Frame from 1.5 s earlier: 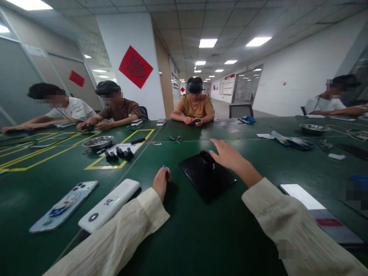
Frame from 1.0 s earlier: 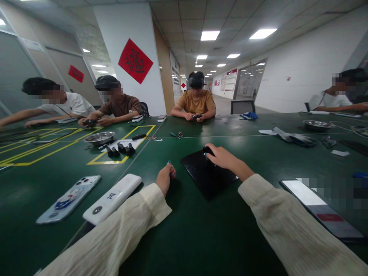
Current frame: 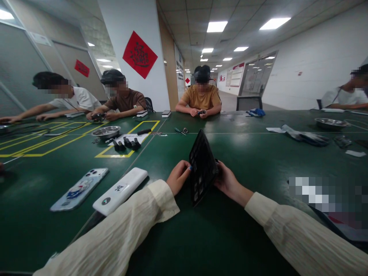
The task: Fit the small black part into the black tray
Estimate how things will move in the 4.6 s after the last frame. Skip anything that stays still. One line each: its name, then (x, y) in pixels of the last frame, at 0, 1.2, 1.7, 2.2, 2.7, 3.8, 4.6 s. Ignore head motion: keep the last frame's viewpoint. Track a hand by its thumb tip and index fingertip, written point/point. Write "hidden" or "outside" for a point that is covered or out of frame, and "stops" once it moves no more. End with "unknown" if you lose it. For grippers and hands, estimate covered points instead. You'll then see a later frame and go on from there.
black tray with protruding mount: (202, 167) (202, 168) (201, 168) (199, 168) (197, 170) (197, 171) (195, 172)

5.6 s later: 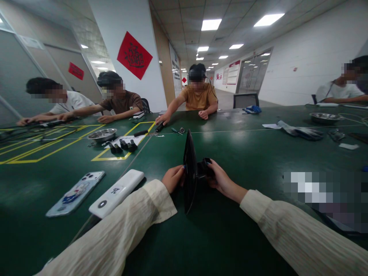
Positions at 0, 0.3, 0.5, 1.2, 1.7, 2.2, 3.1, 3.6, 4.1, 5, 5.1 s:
left hand: (186, 167)/(185, 177) (186, 165)/(184, 179) (187, 166)/(185, 180) (188, 168)/(187, 182) (188, 168)/(186, 181) (188, 168)/(186, 183) (189, 170)/(185, 185) (187, 169)/(186, 185) (188, 171)/(187, 185) (188, 172)/(184, 184) (187, 172)/(185, 182)

